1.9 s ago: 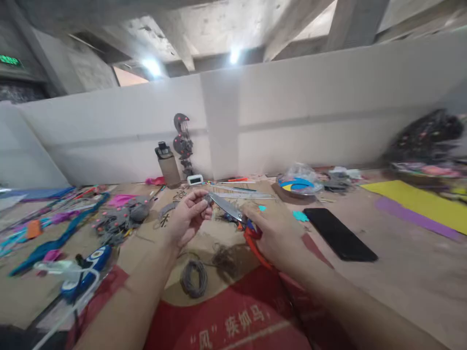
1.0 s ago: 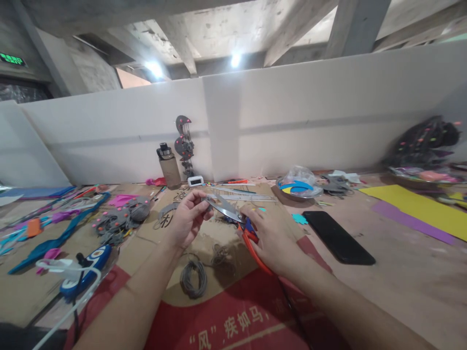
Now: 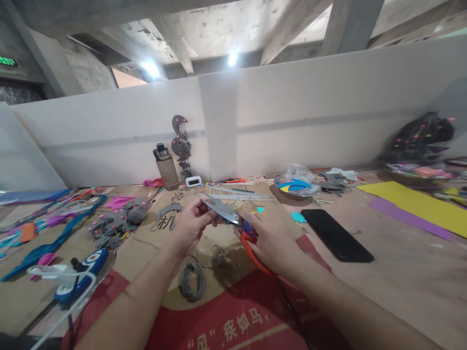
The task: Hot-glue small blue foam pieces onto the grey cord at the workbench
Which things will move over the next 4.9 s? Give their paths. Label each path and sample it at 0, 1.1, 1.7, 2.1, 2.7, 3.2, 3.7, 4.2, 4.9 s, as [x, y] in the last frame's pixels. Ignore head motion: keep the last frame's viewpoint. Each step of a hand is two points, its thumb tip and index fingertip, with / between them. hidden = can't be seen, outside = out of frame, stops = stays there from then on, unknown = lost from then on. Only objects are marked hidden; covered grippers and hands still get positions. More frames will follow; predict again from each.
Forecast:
scissors with red and yellow handles: [244, 225] [244, 222] [244, 223] [245, 222] [270, 211] [273, 212] [271, 222] [291, 235] [291, 235]
small grey foam piece: [207, 204] [207, 206] [206, 206] [206, 206] [213, 215] [216, 234] [216, 221] [234, 223] [237, 224]
left hand: [219, 210]/[215, 206] [218, 211]/[218, 205] [218, 211]/[218, 208] [218, 211]/[216, 209] [217, 220]/[218, 215] [221, 231]/[221, 229] [221, 225]/[223, 215] [238, 231]/[236, 217] [235, 223]/[232, 220]
right hand: [242, 232]/[237, 215] [239, 230]/[236, 212] [240, 231]/[238, 214] [240, 232]/[237, 216] [270, 215]/[270, 208] [272, 213]/[273, 205] [267, 215]/[272, 209] [236, 233]/[231, 217] [240, 217]/[238, 228]

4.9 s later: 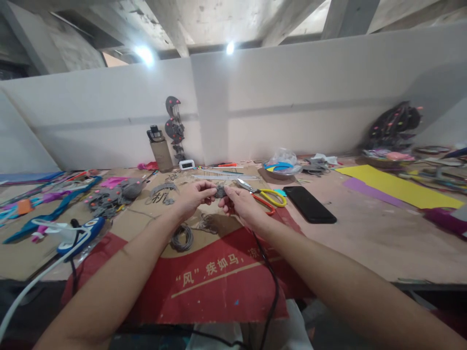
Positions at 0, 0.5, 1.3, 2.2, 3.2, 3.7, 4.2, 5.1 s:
scissors with red and yellow handles: [261, 195] [261, 195] [261, 195] [261, 195] [252, 193] [242, 190] [228, 185] [229, 187]
small grey foam piece: [220, 192] [215, 190] [217, 191] [221, 189] [201, 183] [199, 177] stops
left hand: [218, 190]/[217, 190] [210, 186]/[207, 188] [216, 188]/[212, 190] [220, 190]/[216, 189] [206, 180]/[202, 180] [203, 177]/[200, 178] [206, 181]/[204, 179] [205, 182]/[202, 179]
right hand: [223, 185]/[221, 195] [221, 191]/[222, 195] [224, 191]/[221, 190] [230, 186]/[228, 189] [251, 198]/[257, 192] unknown

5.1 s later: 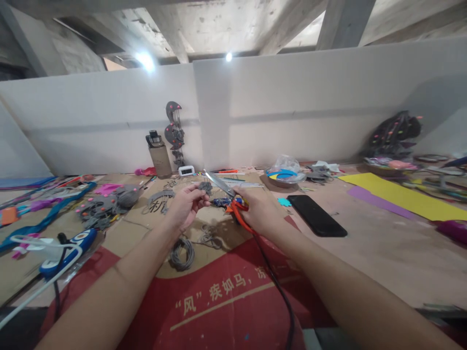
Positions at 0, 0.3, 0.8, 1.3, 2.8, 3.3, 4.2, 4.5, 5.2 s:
scissors with red and yellow handles: [235, 197] [236, 196] [236, 201] [237, 204] [237, 210] [237, 210] [250, 201] [252, 200] [260, 204]
small grey foam piece: [205, 188] [205, 187] [203, 185] [190, 179] [193, 185] [193, 185] [190, 181] [192, 184] [198, 189]
left hand: [208, 192]/[205, 188] [207, 188]/[205, 185] [207, 187]/[203, 185] [198, 182]/[192, 182] [195, 186]/[194, 185] [193, 185]/[193, 184] [192, 183]/[192, 181] [197, 186]/[194, 182] [203, 191]/[201, 196]
right hand: [241, 204]/[233, 187] [234, 199]/[232, 184] [231, 204]/[228, 190] [236, 209]/[232, 194] [235, 212]/[227, 201] [235, 212]/[226, 202] unknown

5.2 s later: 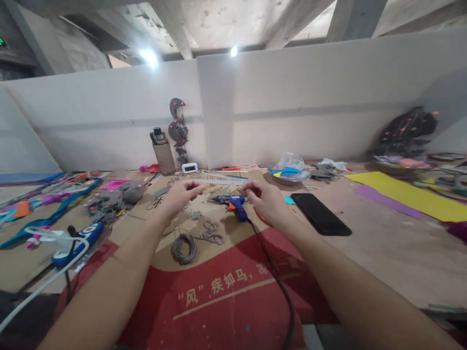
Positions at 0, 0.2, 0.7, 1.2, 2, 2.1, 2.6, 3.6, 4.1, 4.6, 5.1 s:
scissors with red and yellow handles: [263, 201] [271, 205] stops
small grey foam piece: [201, 186] [210, 189] [212, 188] [219, 192] [221, 196] [221, 196] [219, 195] [217, 191] [223, 193] stops
left hand: [205, 188]/[203, 193] [215, 189]/[212, 196] [216, 190]/[215, 188] [217, 184]/[220, 191] [228, 196]/[221, 203] [224, 192]/[220, 200] [221, 188]/[219, 191] [215, 184]/[218, 188] [225, 193]/[223, 194] [219, 186]/[220, 194] [223, 190]/[223, 197]
right hand: [248, 190]/[242, 191] [231, 192]/[229, 195] [213, 192]/[216, 194] [221, 191]/[225, 197] [220, 195]/[226, 197] [221, 191]/[226, 197] [221, 190]/[223, 189] [222, 187]/[225, 193] [222, 191]/[225, 192] [226, 185]/[224, 187] [224, 191]/[222, 194]

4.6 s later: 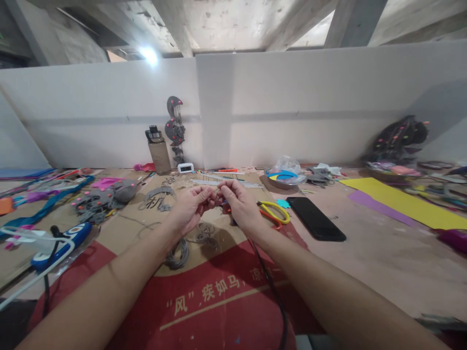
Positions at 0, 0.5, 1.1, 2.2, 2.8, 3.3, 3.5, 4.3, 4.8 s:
left hand: [214, 188]/[214, 196] [217, 192]/[217, 199] [217, 192]/[217, 199] [215, 198]/[216, 198] [216, 201]/[215, 200] [213, 188]/[215, 192] [218, 194]/[219, 196] [220, 197]/[213, 203] [215, 188]/[215, 196]
right hand: [221, 187]/[218, 189] [218, 193]/[216, 196] [217, 191]/[215, 194] [215, 199]/[217, 202] [216, 204]/[219, 206] [217, 190]/[218, 196] [216, 191]/[217, 197] [213, 196]/[218, 196] [216, 191]/[216, 190]

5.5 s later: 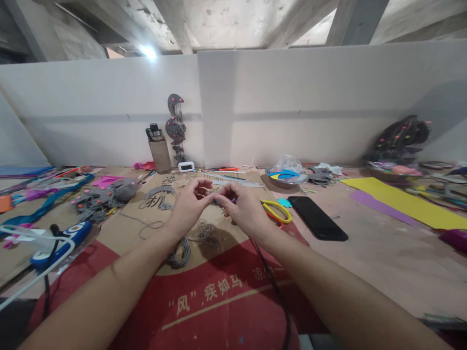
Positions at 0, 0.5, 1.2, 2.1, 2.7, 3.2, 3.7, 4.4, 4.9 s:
small grey foam piece: [214, 194] [213, 197] [218, 196] [185, 191] [161, 173] [144, 176] [144, 178] [144, 181] [146, 183]
left hand: [219, 194]/[212, 185] [220, 196]/[214, 187] [221, 196]/[217, 187] [188, 197]/[185, 194] [162, 169]/[162, 170] [146, 175]/[144, 176] [147, 177]/[145, 178] stops
right hand: [215, 196]/[220, 199] [215, 196]/[220, 201] [218, 194]/[219, 198] [203, 242]/[200, 238] [207, 194]/[204, 184] [164, 210]/[166, 204] [170, 211]/[176, 205] [156, 208]/[156, 209] [202, 205]/[197, 202]

